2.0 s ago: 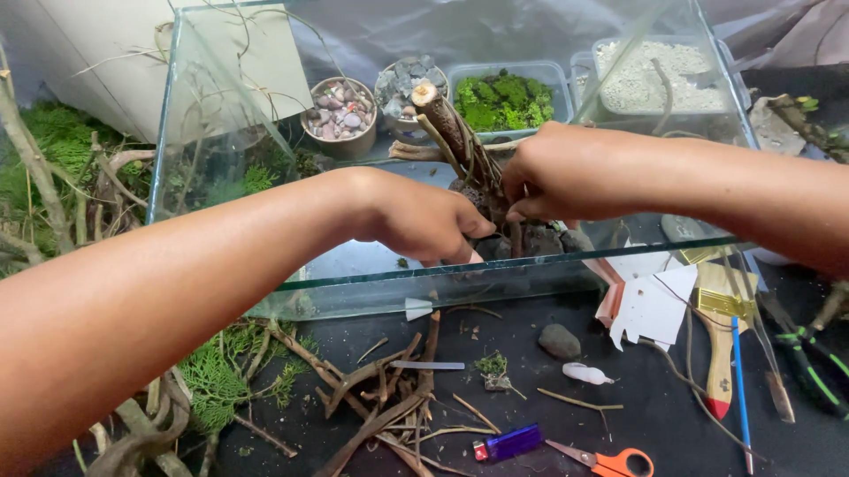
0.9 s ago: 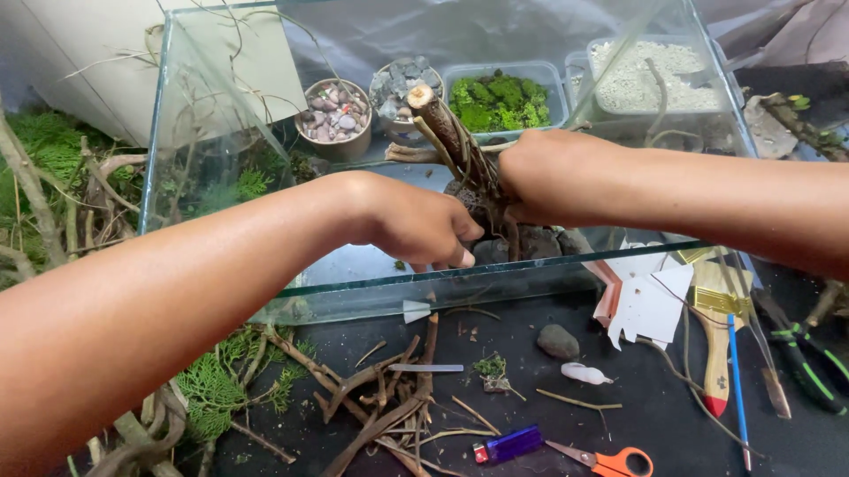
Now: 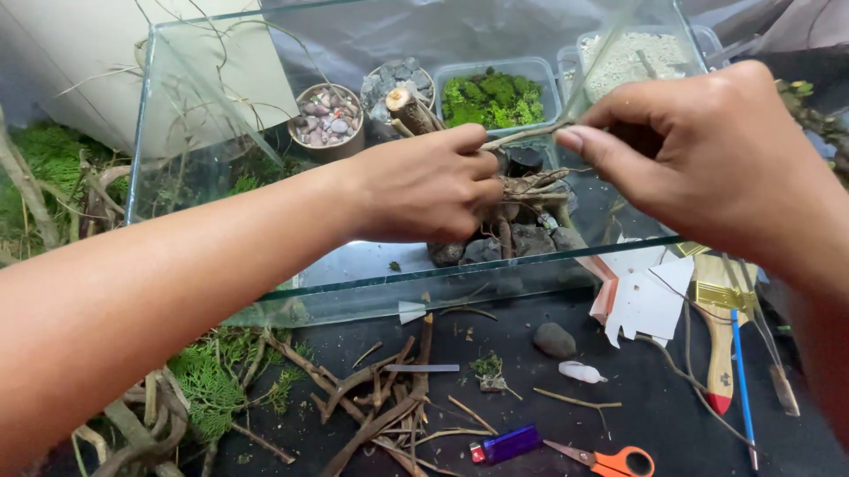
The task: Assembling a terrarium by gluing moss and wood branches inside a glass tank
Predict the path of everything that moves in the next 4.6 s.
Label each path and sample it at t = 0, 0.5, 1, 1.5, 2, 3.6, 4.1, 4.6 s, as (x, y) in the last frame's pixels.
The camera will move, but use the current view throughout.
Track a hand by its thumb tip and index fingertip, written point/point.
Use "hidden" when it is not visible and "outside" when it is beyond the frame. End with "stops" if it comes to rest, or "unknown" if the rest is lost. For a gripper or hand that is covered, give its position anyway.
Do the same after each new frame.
left hand: (460, 203)/(440, 211) (464, 197)/(442, 193) (477, 181)/(455, 186) (461, 174)/(487, 154) (474, 156)/(476, 133) (467, 155)/(469, 160) (457, 238)/(449, 226) (450, 255)/(449, 236)
right hand: (571, 134)/(593, 143) (564, 142)/(578, 140) (563, 152)/(571, 145) (562, 153)/(572, 145) (571, 133)/(578, 131) (821, 324)/(804, 286) (671, 431)/(688, 473) (639, 450)/(630, 456)

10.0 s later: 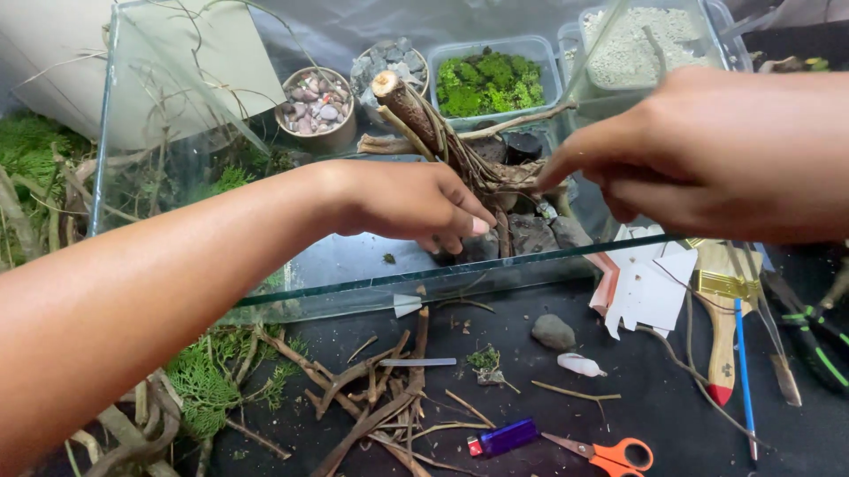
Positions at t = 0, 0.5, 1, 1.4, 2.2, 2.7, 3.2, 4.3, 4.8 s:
left hand: (482, 234)/(495, 232) (483, 241)/(499, 229) (473, 245)/(456, 251) (472, 250)/(499, 227) (464, 231)/(453, 242) (436, 233)/(433, 244) (444, 247)/(472, 229) (466, 245)/(482, 224) (480, 211)/(459, 231)
right hand: (606, 183)/(556, 196) (656, 182)/(579, 172) (633, 188)/(579, 170) (632, 180)/(584, 165) (623, 183)/(580, 162) (623, 181)/(583, 164) stops

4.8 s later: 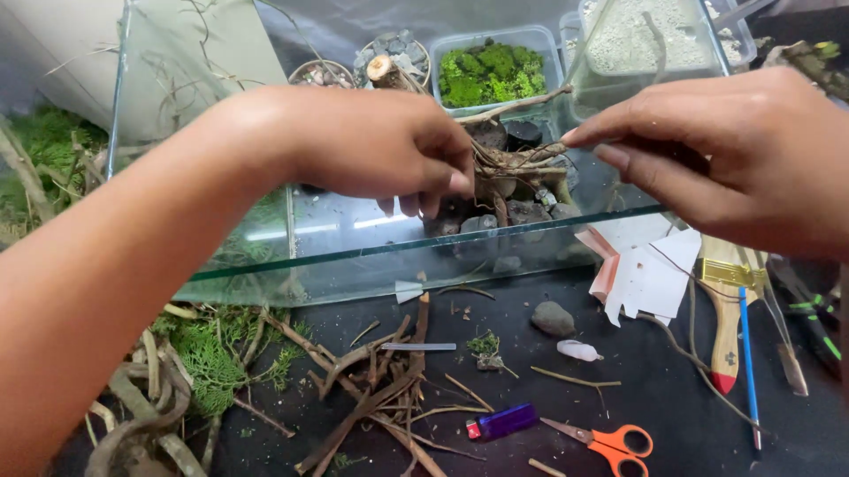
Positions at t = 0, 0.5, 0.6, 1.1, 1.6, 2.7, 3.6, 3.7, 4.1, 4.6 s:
thin wiry dark twig: hidden hidden hidden hidden hidden (383, 395) outside outside (470, 318) (502, 1)
orange-handled scissors: (604, 443) (604, 443) (604, 443) (604, 443) (589, 446) (597, 468) stops
short straight brown twig: (468, 392) (468, 392) (468, 392) (468, 392) (468, 392) (454, 407) (472, 403) stops
left hand: (467, 189)/(448, 210) (318, 213)/(379, 182) (277, 233)/(337, 194) (299, 208)/(298, 162) (291, 400)/(275, 383) (429, 459)/(439, 406) outside/(337, 476) outside/(322, 466) (351, 237)/(338, 245) outside
right hand: (606, 157)/(572, 143) (835, 223)/(834, 250) (780, 309)/(799, 337) outside/(611, 434) (592, 455)/(600, 423) (466, 427)/(468, 415) outside/(553, 471) outside/(569, 464) (720, 191)/(676, 149) (608, 61)/(580, 33)

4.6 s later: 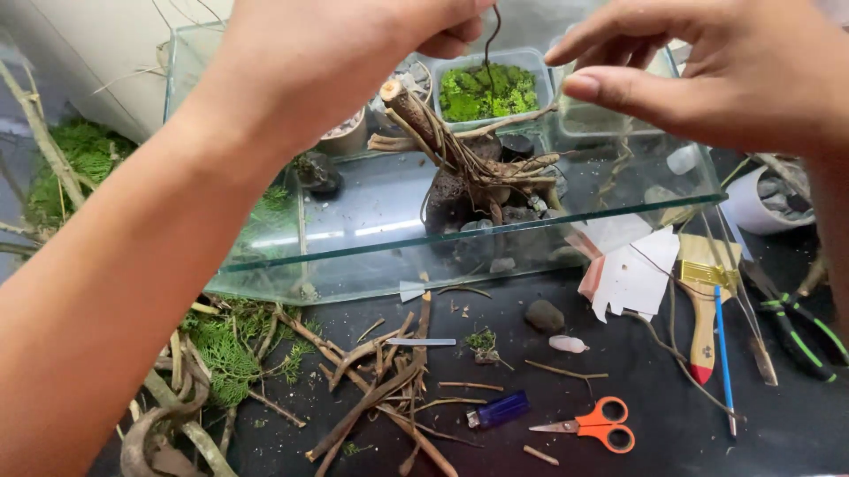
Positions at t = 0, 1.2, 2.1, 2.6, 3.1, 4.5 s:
thin wiry dark twig: (490, 46) (472, 154) (468, 154) (472, 159) stops
left hand: (470, 2)/(422, 27) (440, 121)/(426, 122) (466, 125)/(447, 131) (466, 132)/(449, 137) (461, 139)/(447, 137) (461, 143)/(447, 142)
right hand: (575, 87)/(553, 64) (591, 41)/(579, 40) (511, 184)/(515, 189) (509, 187)/(520, 195) (507, 183)/(525, 188) (509, 187)/(510, 182)

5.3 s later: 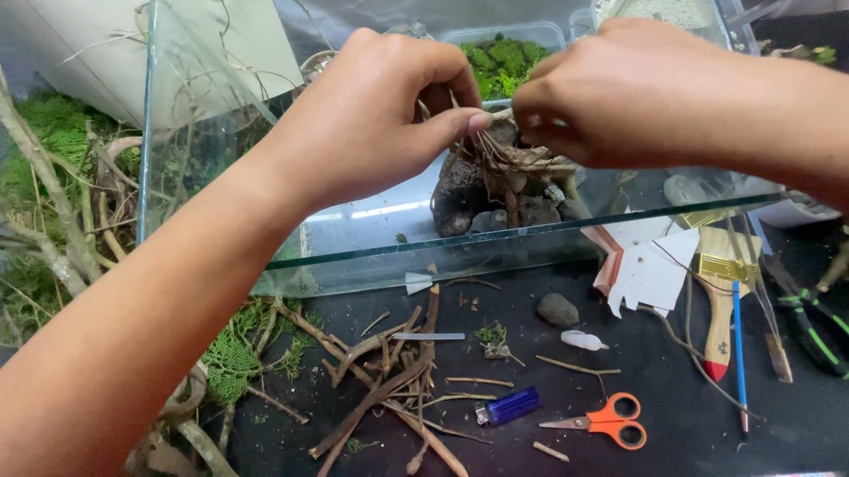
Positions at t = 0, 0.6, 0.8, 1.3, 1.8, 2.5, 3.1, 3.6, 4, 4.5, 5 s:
left hand: (485, 122)/(466, 124) (476, 97)/(458, 99) (474, 99)/(456, 101) (478, 108)/(458, 110) (482, 115)/(462, 118) (479, 118)/(461, 118) (477, 121)/(458, 117) (469, 114)/(455, 115) (468, 117)/(456, 115) stops
right hand: (540, 139)/(549, 130) (569, 149)/(551, 149) (558, 151)/(563, 156) (556, 148)/(556, 153) (568, 167)/(573, 157) (530, 184)/(538, 165) (543, 174)/(549, 174) (522, 178)/(522, 181) (517, 177)/(518, 184) (515, 175)/(507, 183) (515, 189)/(510, 190)

